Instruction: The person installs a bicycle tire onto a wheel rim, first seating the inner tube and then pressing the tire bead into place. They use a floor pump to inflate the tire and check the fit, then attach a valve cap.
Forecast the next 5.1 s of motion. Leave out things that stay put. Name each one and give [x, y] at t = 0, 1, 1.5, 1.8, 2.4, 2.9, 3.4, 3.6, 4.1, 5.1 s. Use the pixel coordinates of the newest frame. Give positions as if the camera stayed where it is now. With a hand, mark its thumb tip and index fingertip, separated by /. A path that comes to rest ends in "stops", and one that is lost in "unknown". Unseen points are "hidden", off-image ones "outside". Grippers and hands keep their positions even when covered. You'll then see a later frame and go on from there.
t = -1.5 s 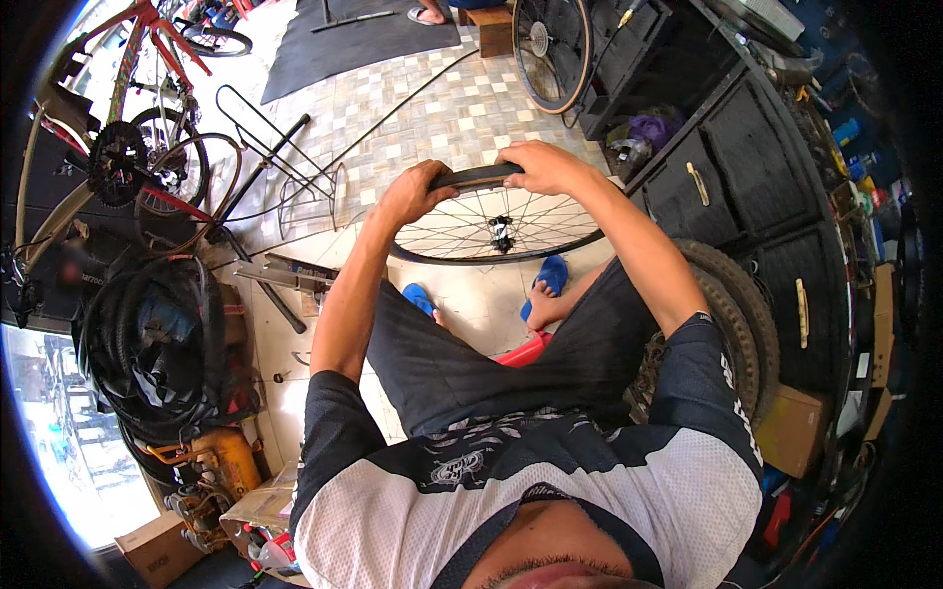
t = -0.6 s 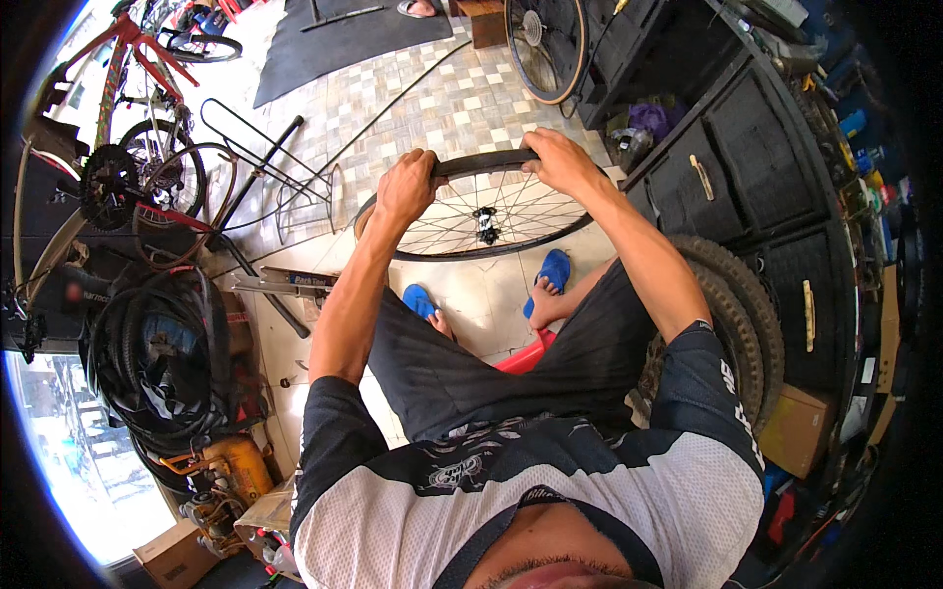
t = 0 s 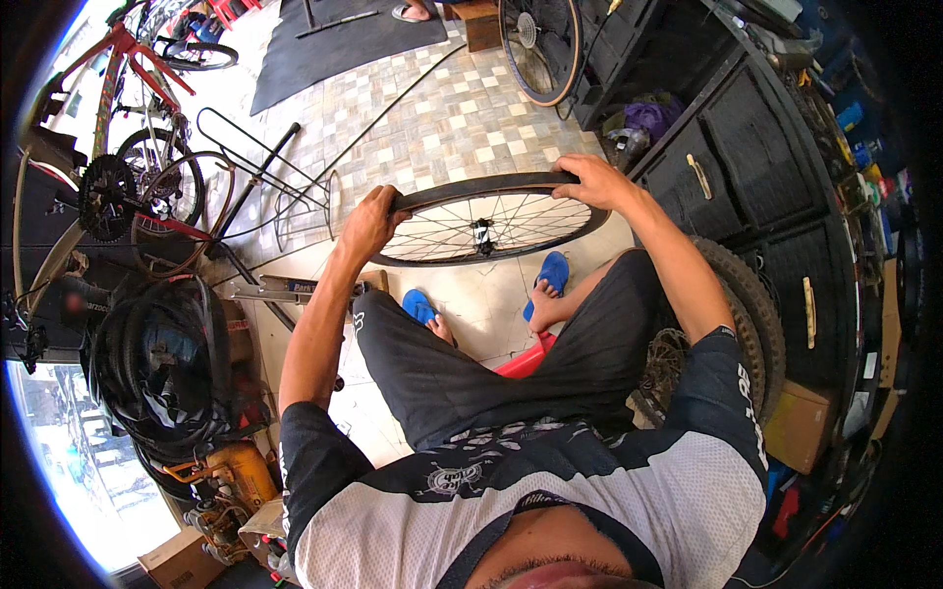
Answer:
black bicycle wheel with tan-wall tire: [482, 230] [480, 221] [470, 227] [470, 225] [464, 233] [475, 268] [439, 169] [419, 125] [445, 131] [481, 178]
left hand: [407, 212]/[396, 199] [385, 214]/[372, 209] [368, 239]/[355, 230] [368, 236]/[353, 232] [351, 262]/[339, 257] [332, 277]/[346, 294] [295, 251]/[296, 237] [240, 233]/[263, 227] [206, 245]/[235, 229] [264, 280]/[279, 267]
right hand: [553, 193]/[555, 170] [561, 180]/[574, 165] [581, 197]/[591, 180] [582, 192]/[596, 183] [583, 205]/[593, 191] [602, 212]/[605, 224] [613, 168]/[621, 157] [655, 124]/[637, 121] [729, 140]/[697, 117] [710, 138]/[685, 131]

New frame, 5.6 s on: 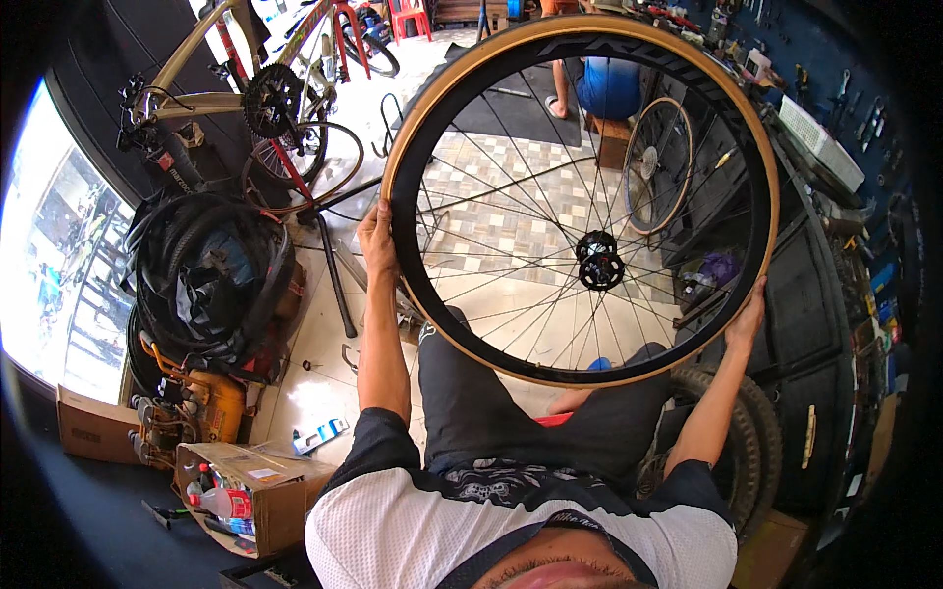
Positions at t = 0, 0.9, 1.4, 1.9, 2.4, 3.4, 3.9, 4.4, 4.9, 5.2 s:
black bicycle wheel with tan-wall tire: [595, 247] [599, 270] [601, 274] [600, 266] [599, 262] [591, 261] [595, 264] [593, 266] [602, 269] [605, 274]
left hand: [381, 200]/[400, 206] [397, 152]/[405, 164] [414, 122]/[412, 144] [429, 103]/[427, 123] [448, 86]/[450, 103] [481, 67]/[466, 88] [519, 56]/[498, 72] [618, 87]/[596, 53] [647, 80]/[613, 51] [621, 88]/[636, 51]
right hand: [762, 275]/[750, 269] [785, 250]/[769, 246] [778, 220]/[762, 230] [759, 185]/[754, 191] [744, 161]/[749, 159] [735, 141]/[735, 148] [715, 128]/[733, 131] [678, 110]/[705, 92] [689, 104]/[710, 92] [690, 130]/[724, 102]

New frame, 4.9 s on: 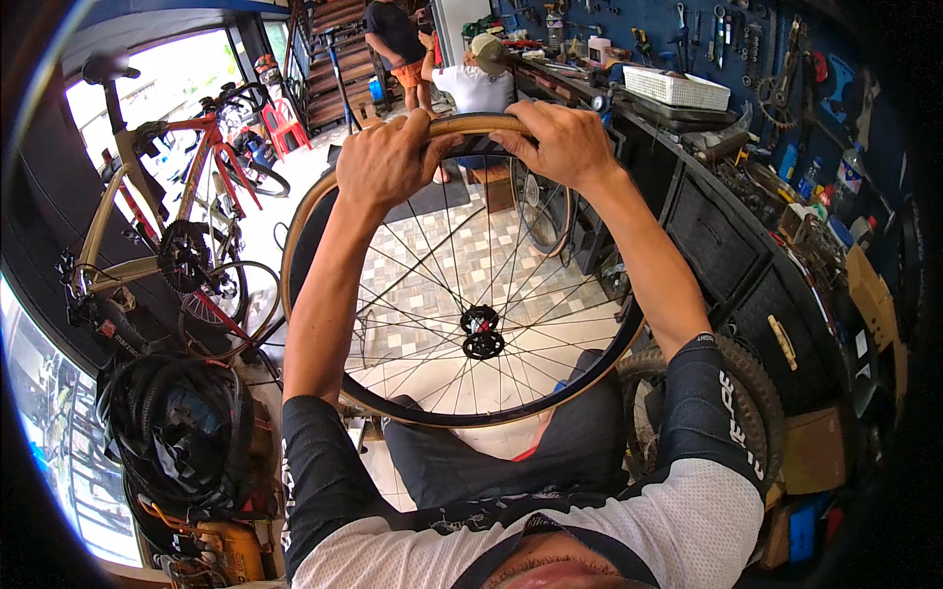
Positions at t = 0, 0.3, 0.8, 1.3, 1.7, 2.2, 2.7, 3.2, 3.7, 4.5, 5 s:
left hand: [452, 142]/[418, 130] [436, 159]/[433, 122] [410, 116]/[397, 141] [396, 168]/[393, 135] [377, 183]/[344, 171] [340, 175]/[349, 182] [353, 190]/[354, 173] [353, 187]/[339, 205] [356, 185]/[349, 191] [357, 175]/[344, 207] [418, 156]/[400, 145]
right hand: [496, 142]/[515, 119] [497, 168]/[518, 126] [551, 211]/[495, 152] [514, 153]/[471, 133] [490, 167]/[466, 145] [467, 224]/[413, 163] [464, 174]/[405, 143] [403, 199]/[402, 161] [389, 180]/[389, 136] [395, 158]/[425, 131] [467, 150]/[478, 120]

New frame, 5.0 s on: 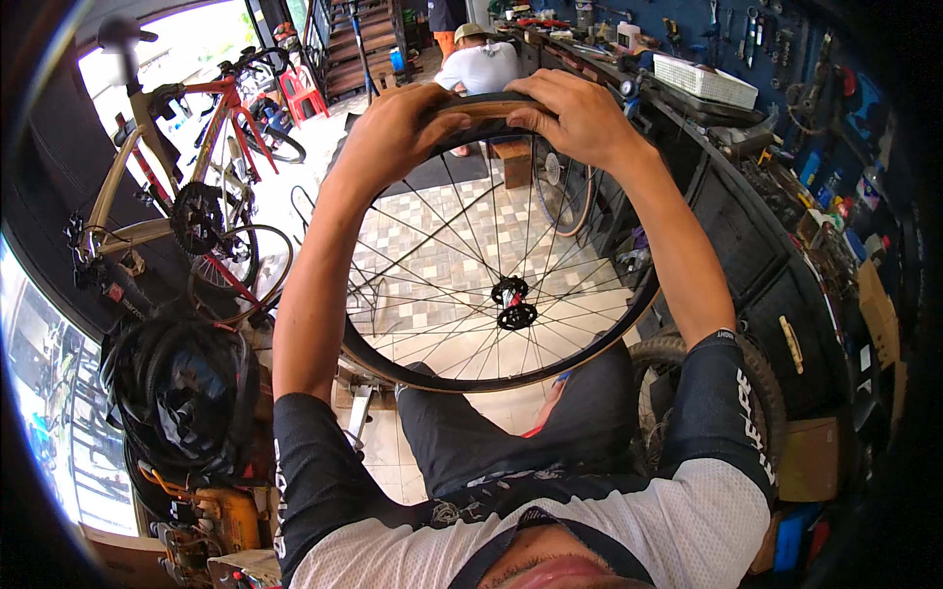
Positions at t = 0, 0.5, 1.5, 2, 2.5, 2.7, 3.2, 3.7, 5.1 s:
left hand: [462, 120]/[442, 108] [471, 98]/[450, 102] [578, 128]/[556, 110] [576, 103]/[543, 101] [540, 108]/[513, 94] [519, 103]/[506, 85] [535, 88]/[508, 87] [518, 94]/[503, 101] [462, 146]/[428, 114]
right hand: [512, 119]/[522, 90] [507, 94]/[518, 87] [602, 142]/[606, 124] [580, 116]/[582, 116] [589, 124]/[584, 126] [555, 104]/[554, 90] [544, 92]/[546, 93] [538, 103]/[537, 108] [497, 144]/[504, 91]

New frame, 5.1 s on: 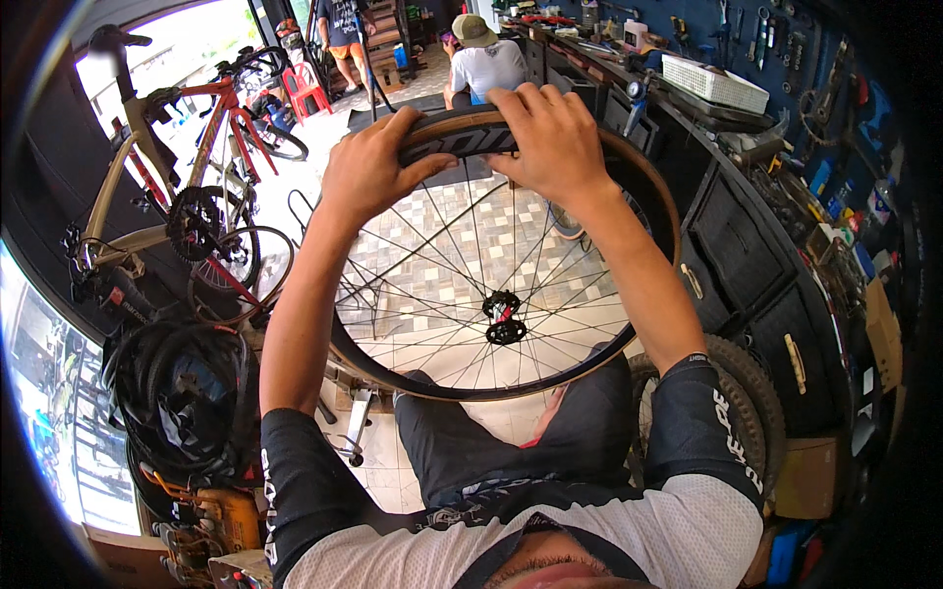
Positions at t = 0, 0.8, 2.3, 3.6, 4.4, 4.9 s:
black bicycle wheel with tan-wall tire: [502, 302] [558, 236] [495, 244] [485, 314] [486, 311] [468, 308]
blue tire inflator with gauge and hose: [635, 100] [635, 100] [630, 98] [543, 299] [552, 333] [503, 310]
left hand: [453, 159]/[417, 124] [430, 352]/[432, 338] [463, 241]/[469, 261] [447, 319]/[470, 329] [470, 326]/[475, 328] [413, 319]/[436, 330]
right hand: [492, 155]/[498, 99] [684, 96]/[708, 73] [638, 125]/[648, 128] [540, 304]/[539, 274] [572, 351]/[555, 336] [525, 334]/[520, 315]

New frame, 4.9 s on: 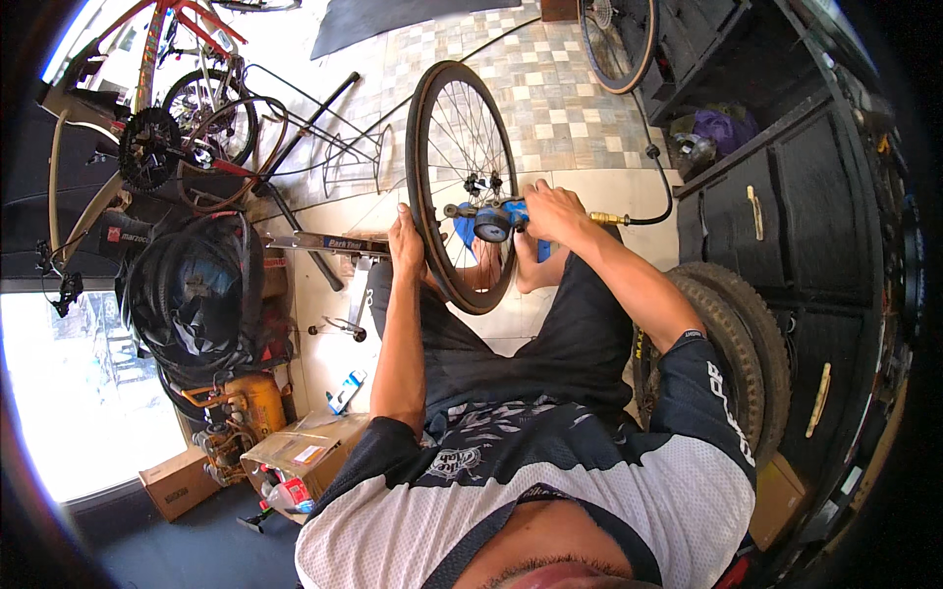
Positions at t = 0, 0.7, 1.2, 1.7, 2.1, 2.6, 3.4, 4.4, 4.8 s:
black bicycle wheel with tan-wall tire: [467, 184] [469, 180] [472, 178] [469, 180] [470, 180] [472, 180] [470, 180] [473, 180] [492, 177]
blue tire inflator with gauge and hose: [498, 218] [491, 210] [489, 207] [487, 211] [489, 213] [490, 213] [489, 217] [494, 190] [522, 197]
left hand: [396, 203]/[428, 208] [408, 196]/[441, 209] [420, 187]/[442, 212] [416, 190]/[440, 211] [418, 193]/[442, 211] [420, 192]/[440, 219] [418, 194]/[444, 211] [409, 217]/[421, 225] [471, 214]/[486, 220]
right hand: [537, 223]/[535, 196] [529, 209]/[529, 182] [531, 209]/[531, 183] [528, 213]/[529, 188] [529, 215]/[530, 191] [529, 212]/[531, 196] [529, 219]/[531, 199] [527, 203]/[522, 173] [541, 206]/[541, 178]

